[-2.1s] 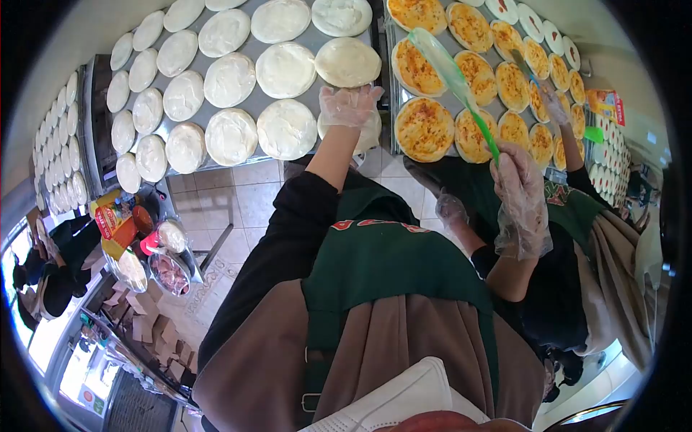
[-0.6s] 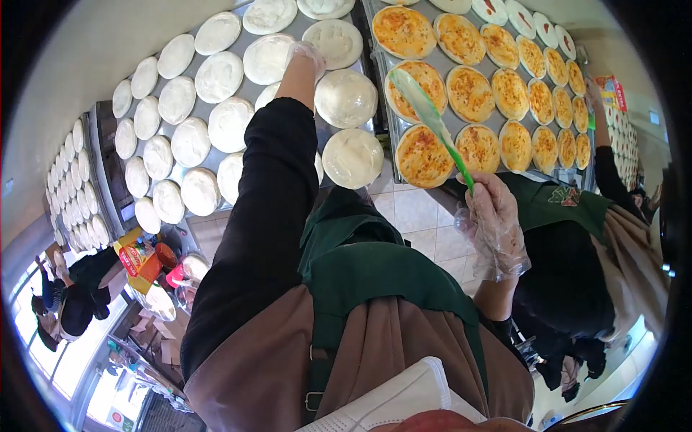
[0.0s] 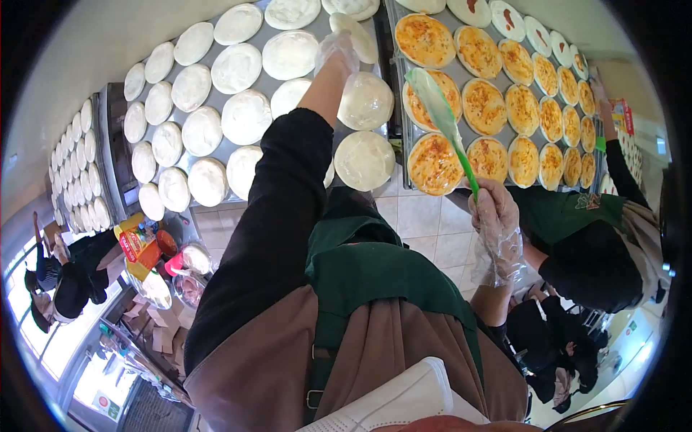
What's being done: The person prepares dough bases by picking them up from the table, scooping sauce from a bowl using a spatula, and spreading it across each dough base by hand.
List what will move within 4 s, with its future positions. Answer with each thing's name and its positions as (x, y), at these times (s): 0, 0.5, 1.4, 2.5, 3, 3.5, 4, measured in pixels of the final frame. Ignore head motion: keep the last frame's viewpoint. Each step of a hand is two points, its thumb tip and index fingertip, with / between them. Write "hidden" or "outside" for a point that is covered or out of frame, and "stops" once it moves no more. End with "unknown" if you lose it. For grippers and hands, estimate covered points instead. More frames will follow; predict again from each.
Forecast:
green spatula: (449, 127) (377, 99) (289, 40) (174, 304) (147, 340) (148, 309) (159, 295)
round white dough base: (355, 38) (286, 72) (154, 139) (157, 287) (167, 352) (190, 370) hidden
left hand: (343, 29)/(348, 31) (248, 96)/(262, 63) (131, 177)/(138, 142) (153, 320)/(142, 292) (178, 376)/(163, 362) (186, 381)/(184, 375) unknown
right hand: (478, 190)/(469, 183) (414, 156)/(398, 154) (305, 59)/(311, 56) (200, 309)/(196, 304) (158, 343)/(158, 341) (143, 304)/(142, 302) (155, 291)/(156, 288)

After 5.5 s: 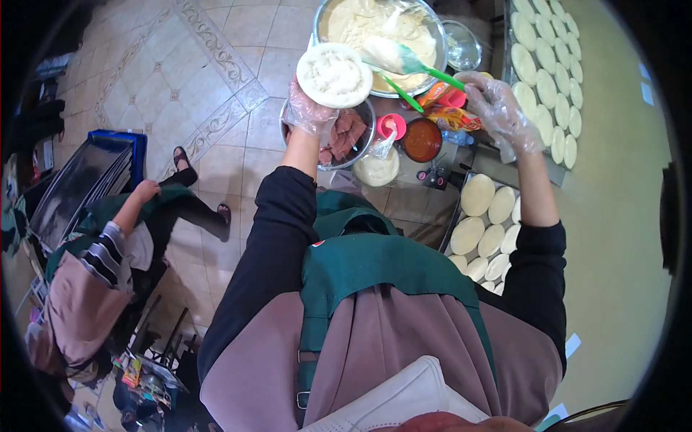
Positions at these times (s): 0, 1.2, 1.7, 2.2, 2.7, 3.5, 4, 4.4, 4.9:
green spatula: (416, 67) (382, 132) (413, 137) (337, 163) (419, 146) (371, 178) (377, 174) (460, 160) (421, 147)
round white dough base: (334, 75) (348, 77) (346, 77) (338, 74) (344, 85) (373, 102) (379, 93) (392, 101) (412, 120)
left hand: (298, 71)/(322, 54) (300, 64)/(343, 40) (290, 66)/(345, 45) (296, 71)/(332, 48) (298, 81)/(336, 56) (332, 87)/(374, 72) (336, 80)/(375, 57) (354, 98)/(394, 66) (378, 86)/(425, 83)
right hand: (467, 89)/(461, 83) (412, 194)/(416, 173) (440, 209)/(442, 188) (388, 230)/(385, 209) (437, 224)/(439, 205) (400, 244)/(404, 224) (409, 246)/(414, 224) (457, 239)/(460, 220) (433, 215)/(438, 191)

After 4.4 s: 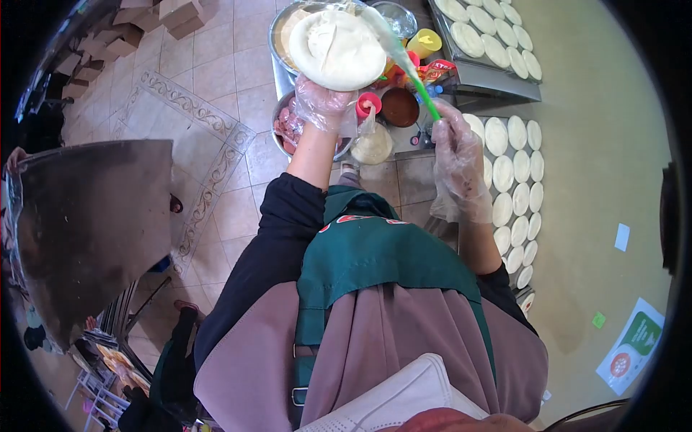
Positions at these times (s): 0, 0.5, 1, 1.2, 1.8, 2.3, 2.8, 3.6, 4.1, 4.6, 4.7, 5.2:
green spatula: (403, 60) (372, 69) (382, 61) (348, 81) (354, 94) (350, 104) (377, 121) (475, 238) (500, 305) (509, 322) (520, 325) (527, 308)
round white dough base: (337, 50) (362, 62) (360, 60) (360, 63) (349, 65) (347, 70) (353, 71) (494, 174) (524, 281) (527, 300) (536, 301) (549, 290)
left hand: (310, 56)/(329, 29) (325, 47)/(358, 33) (324, 48)/(355, 34) (323, 50)/(358, 38) (314, 55)/(348, 40) (312, 63)/(341, 49) (322, 58)/(353, 49) (488, 168)/(504, 155) (525, 282)/(533, 262) (524, 310)/(534, 292) (526, 312)/(543, 297) (543, 300)/(552, 286)
right hand: (440, 124)/(433, 107) (410, 115)/(404, 96) (420, 103)/(414, 82) (407, 117)/(393, 97) (404, 137)/(394, 112) (404, 140)/(392, 119) (419, 171)/(414, 149) (480, 283)/(484, 270) (489, 333)/(499, 326) (492, 346)/(503, 340) (501, 347)/(510, 343) (512, 330)/(519, 327)

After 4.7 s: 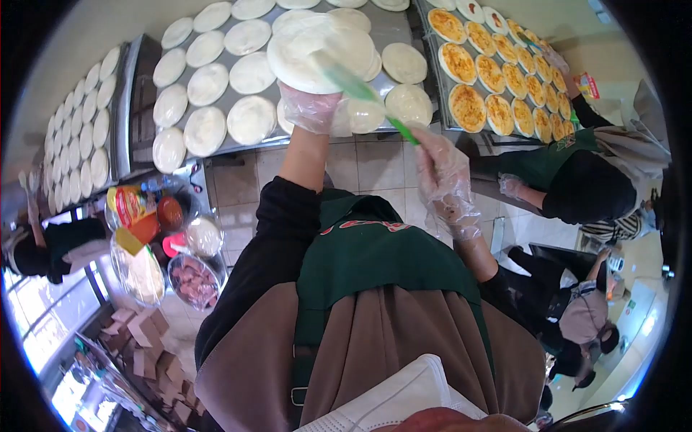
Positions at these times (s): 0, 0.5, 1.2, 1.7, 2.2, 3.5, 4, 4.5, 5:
green spatula: (370, 97) (364, 50) (450, 20) (473, 9) (460, 7) (432, 12) (430, 20) (440, 13) (478, 24)
round white dough base: (320, 52) (335, 1) outside (404, 7) (402, 15) (408, 22) (408, 23) (394, 29) (394, 26)
left hand: (352, 69)/(313, 34) (355, 5)/outside (397, 0)/outside (429, 15)/outside (423, 24)/outside (382, 1)/outside (414, 19)/(406, 2) (376, 6)/(391, 4) (398, 22)/(396, 10)
right hand: (417, 152)/(410, 129) (406, 90)/(401, 72) (469, 65)/(465, 57) (496, 46)/(490, 41) (496, 40)/(493, 34) (470, 36)/(466, 26) (470, 38)/(462, 30) (478, 35)/(470, 28) (503, 56)/(497, 53)

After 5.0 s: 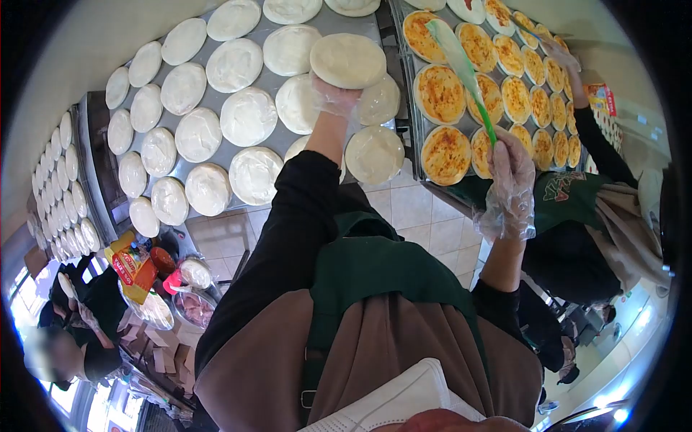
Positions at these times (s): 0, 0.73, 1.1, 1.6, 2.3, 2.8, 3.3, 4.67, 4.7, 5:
green spatula: (468, 78) (497, 73) (498, 68) (511, 82) (509, 78) (489, 72) (299, 73) (181, 378) (177, 377) (158, 360)
round white dough base: (348, 60) (360, 40) (360, 40) (360, 40) (360, 40) (360, 40) (360, 40) hidden hidden hidden
round white dough base: (353, 5) (353, 5) (353, 5) (353, 5) outside outside (241, 79) (178, 387) (180, 390) (203, 396)
left hand: (347, 68)/(346, 45) (334, 55)/(356, 35) (302, 6)/(303, 8) outside outside outside (229, 104)/(238, 79) (194, 406)/(177, 397) (196, 410)/(179, 402) (212, 410)/(200, 406)
right hand: (496, 144)/(490, 131) (519, 140)/(514, 127) (517, 132)/(510, 117) (524, 137)/(517, 126) (523, 133)/(515, 123) (503, 134)/(496, 121) (357, 140)/(355, 120) (189, 381)/(193, 377) (187, 380)/(189, 376) (153, 357)/(150, 354)

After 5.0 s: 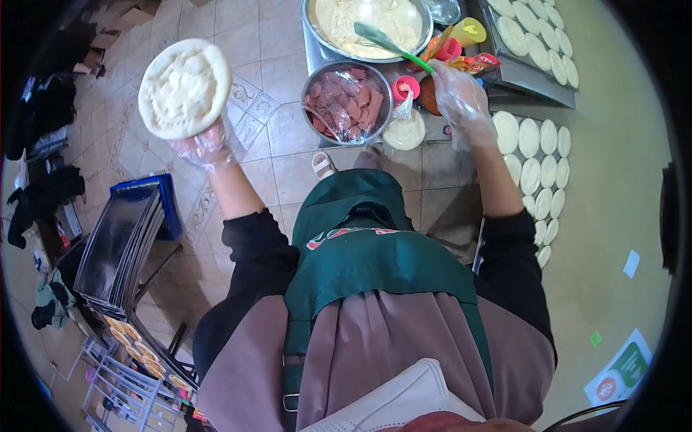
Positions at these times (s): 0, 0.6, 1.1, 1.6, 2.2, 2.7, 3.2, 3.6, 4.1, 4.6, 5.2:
green spatula: (398, 50) (372, 42) (369, 41) (382, 37) (385, 40) (416, 38) (410, 56) (413, 51) (434, 42) (415, 60) (416, 52)
round white dough base: (185, 89) (190, 103) (232, 64) (281, 65) (343, 36) (360, 31) (364, 32) (352, 25) (368, 23) (388, 31) (382, 32)
left hand: (155, 121)/(167, 82) (218, 93)/(180, 95) (243, 58)/(213, 56) (250, 70)/(262, 50) (309, 32)/(332, 13) (322, 23)/(350, 5) (324, 24)/(357, 6) (315, 17)/outside (325, 21)/(348, 1) (346, 20)/(377, 5) (340, 24)/(368, 6)
right hand: (441, 72)/(439, 62) (393, 44)/(391, 43) (388, 41)/(389, 42) (411, 38)/(408, 41) (431, 76)/(423, 60) (456, 81)/(452, 66) (458, 101)/(452, 83) (461, 105)/(455, 86) (474, 97)/(468, 80) (454, 114)/(452, 92) (453, 102)/(450, 84)

